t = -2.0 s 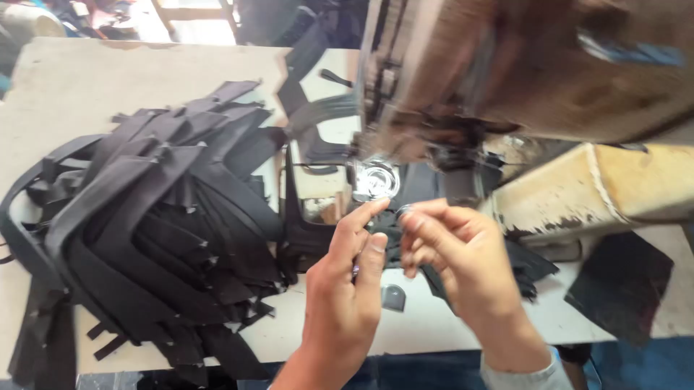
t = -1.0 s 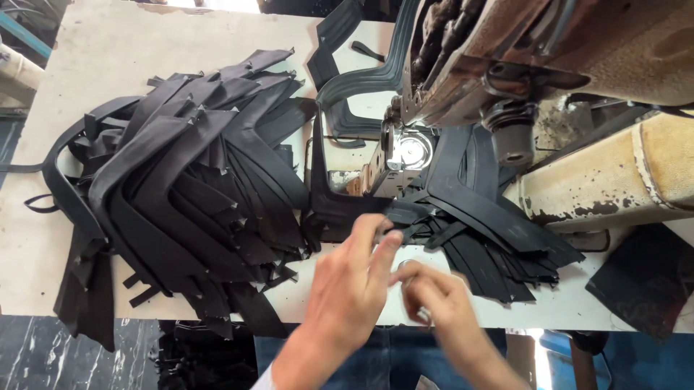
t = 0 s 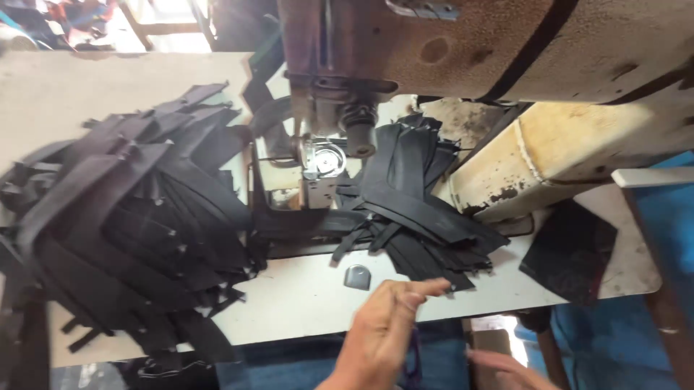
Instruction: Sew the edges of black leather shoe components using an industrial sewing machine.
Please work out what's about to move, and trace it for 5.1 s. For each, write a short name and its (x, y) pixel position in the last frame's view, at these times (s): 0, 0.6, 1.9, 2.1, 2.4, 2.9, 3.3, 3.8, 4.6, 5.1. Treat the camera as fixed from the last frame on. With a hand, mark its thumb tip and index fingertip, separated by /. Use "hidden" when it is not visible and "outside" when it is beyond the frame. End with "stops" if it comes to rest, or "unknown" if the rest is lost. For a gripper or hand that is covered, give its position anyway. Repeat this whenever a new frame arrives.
purple thread snips: (412, 358) hidden (570, 238) stops
metal bobbin cover plate: (357, 278) (357, 278) (369, 153) stops
black V-shaped leather piece: (271, 224) (277, 208) (236, 224) (237, 221) (237, 212) (286, 130) (294, 124) (292, 114) (304, 97) (303, 134)
left hand: (412, 285)/(436, 277) (318, 219)/(325, 225) (266, 287)/(263, 275) (274, 279)/(268, 269) (282, 279)/(278, 257) (306, 136)/(318, 127) (314, 145)/(326, 134) (319, 178)/(308, 139) (320, 123)/(326, 102) (314, 158)/(316, 139)
right hand: (471, 375)/(452, 349) (533, 250)/(541, 234) (383, 142)/(379, 140) (364, 152)/(358, 151) (382, 172)/(369, 160) (366, 157)/(364, 143) (348, 165)/(347, 150) (349, 158)/(348, 142) (349, 160)/(348, 139) (417, 205)/(409, 194)

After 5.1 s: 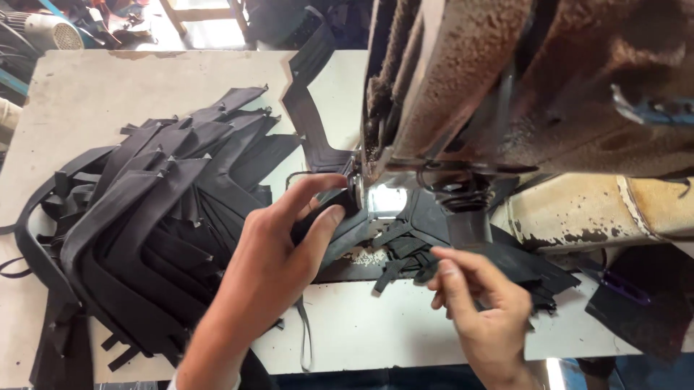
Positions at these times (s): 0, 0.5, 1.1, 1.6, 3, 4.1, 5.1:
black V-shaped leather piece: (338, 227) (345, 253) (358, 276) (353, 244) (346, 230) (351, 205) (340, 146)
left hand: (337, 217)/(338, 193) (329, 269)/(322, 218) (357, 334)/(326, 272) (341, 279)/(329, 225) (343, 222)/(347, 204) (335, 265)/(327, 222) (337, 183)/(335, 149)
right hand: (451, 266)/(441, 250) (407, 263)/(404, 232) (376, 234)/(368, 217) (377, 235)/(373, 220) (373, 244)/(367, 221) (377, 236)/(371, 219) (437, 181)/(432, 170)

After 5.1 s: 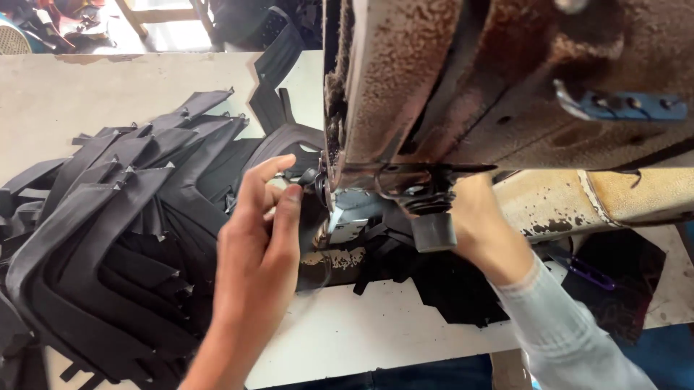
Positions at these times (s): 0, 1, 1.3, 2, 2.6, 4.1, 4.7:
black V-shaped leather piece: (298, 152) (333, 329) (333, 329) (337, 261) (335, 234) (304, 156) (304, 156)
black V-shaped leather piece: hidden (386, 254) (386, 254) hidden hidden (329, 306) (324, 328)
left hand: (296, 191)/(291, 155) (317, 251)/(307, 205) (315, 256)/(304, 208) (321, 274)/(312, 231) (304, 208)/(306, 178) (317, 286)/(313, 246) (312, 249)/(306, 207)
right hand: (401, 183)/(395, 171) (359, 342)/(362, 322) (362, 342)/(361, 320) (368, 261)/(361, 234) (351, 274)/(355, 229) (349, 385)/(350, 359) (357, 355)/(357, 337)

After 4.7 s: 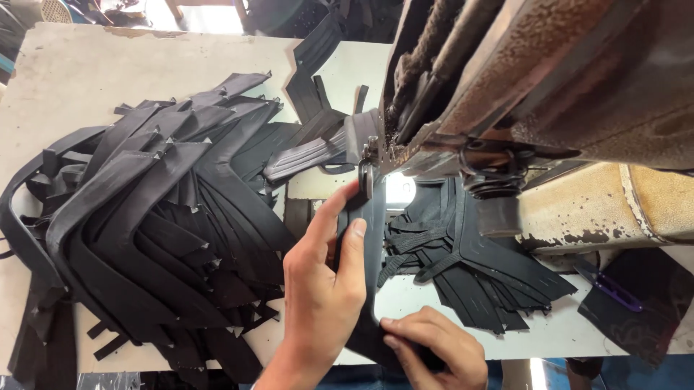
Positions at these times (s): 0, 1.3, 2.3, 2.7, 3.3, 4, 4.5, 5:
black V-shaped leather piece: (367, 303) (397, 220) (369, 186) (358, 137) (348, 208) (348, 259) (364, 270) (373, 265)
left hand: (360, 224)/(356, 182) (357, 186)/(356, 140) (360, 212)/(354, 178) (340, 149)/(332, 117) (342, 193)/(346, 171) (329, 282)/(316, 237) (353, 306)/(332, 249) (359, 296)/(340, 234)
right hand: (388, 336)/(391, 318) (408, 236)/(406, 201) (393, 221)/(391, 207) (417, 228)/(411, 217) (427, 246)/(413, 237) (382, 225)/(379, 197) (590, 256)/(499, 259) (655, 308)/(614, 307)

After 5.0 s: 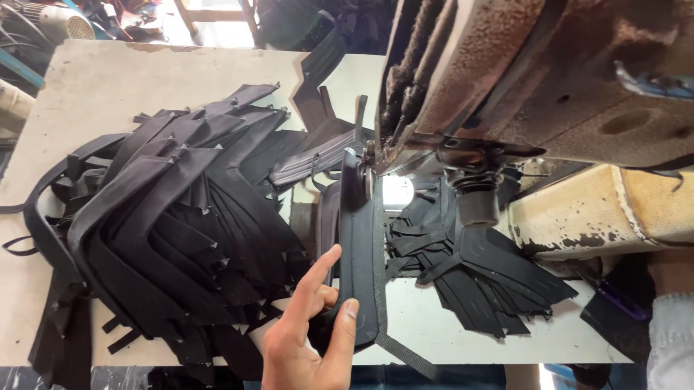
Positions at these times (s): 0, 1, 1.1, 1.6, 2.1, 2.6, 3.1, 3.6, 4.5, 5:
black V-shaped leather piece: (361, 276) (357, 272) (355, 269) (355, 232) (358, 192) (348, 223) (350, 239) (351, 226) (352, 228) (378, 284)
left hand: (349, 307)/(332, 246) (347, 297)/(329, 235) (345, 294)/(327, 234) (345, 241)/(336, 184) (348, 191)/(345, 145) (341, 212)/(347, 196) (341, 298)/(324, 246) (336, 278)/(327, 219) (344, 192)/(357, 166) (354, 193)/(360, 162)
right hand: (662, 325)/(619, 323) (564, 294)/(536, 301) (455, 289)/(439, 273) (381, 241)/(375, 224) (397, 237)/(387, 218) (385, 241)/(379, 221) (375, 239)/(370, 220) (375, 237)/(371, 220) (421, 187)/(421, 178) (384, 294)/(400, 280)

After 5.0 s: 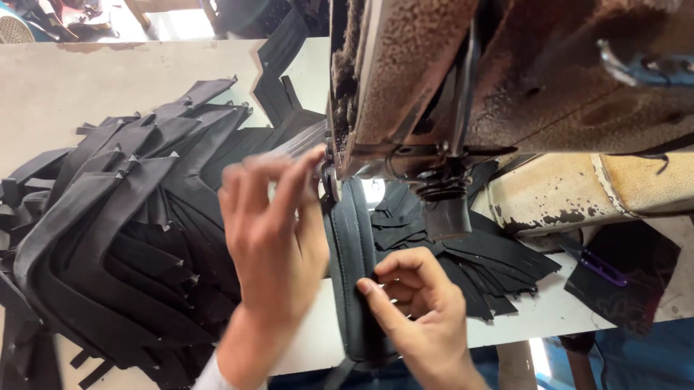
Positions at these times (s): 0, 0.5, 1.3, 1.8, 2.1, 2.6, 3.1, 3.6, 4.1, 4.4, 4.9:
black V-shaped leather piece: (358, 282) (347, 311) (350, 275) (358, 217) (361, 223) (341, 233) (344, 190) (296, 140) stops
black V-shaped leather piece: (477, 238) (477, 238) hidden hidden hidden hidden (477, 246) (415, 284) (342, 312) (334, 311) (336, 264)
left hand: (320, 189)/(322, 156) (331, 222)/(320, 177) (330, 290)/(322, 242) (337, 227)/(331, 191) (323, 190)/(332, 165) (327, 295)/(319, 245) (328, 219)/(323, 186) (329, 230)/(331, 216) (330, 245)/(328, 212) (324, 219)/(316, 186) (327, 283)/(310, 232)
right hand: (368, 289)/(384, 274) (371, 337)/(376, 318) (386, 284)/(381, 255) (396, 213)/(389, 190) (381, 247)/(382, 200) (357, 272)/(369, 213) (452, 244)/(479, 216) (414, 306)/(421, 290) (360, 356)/(367, 335) (366, 337)/(367, 321) (384, 271)/(377, 251)

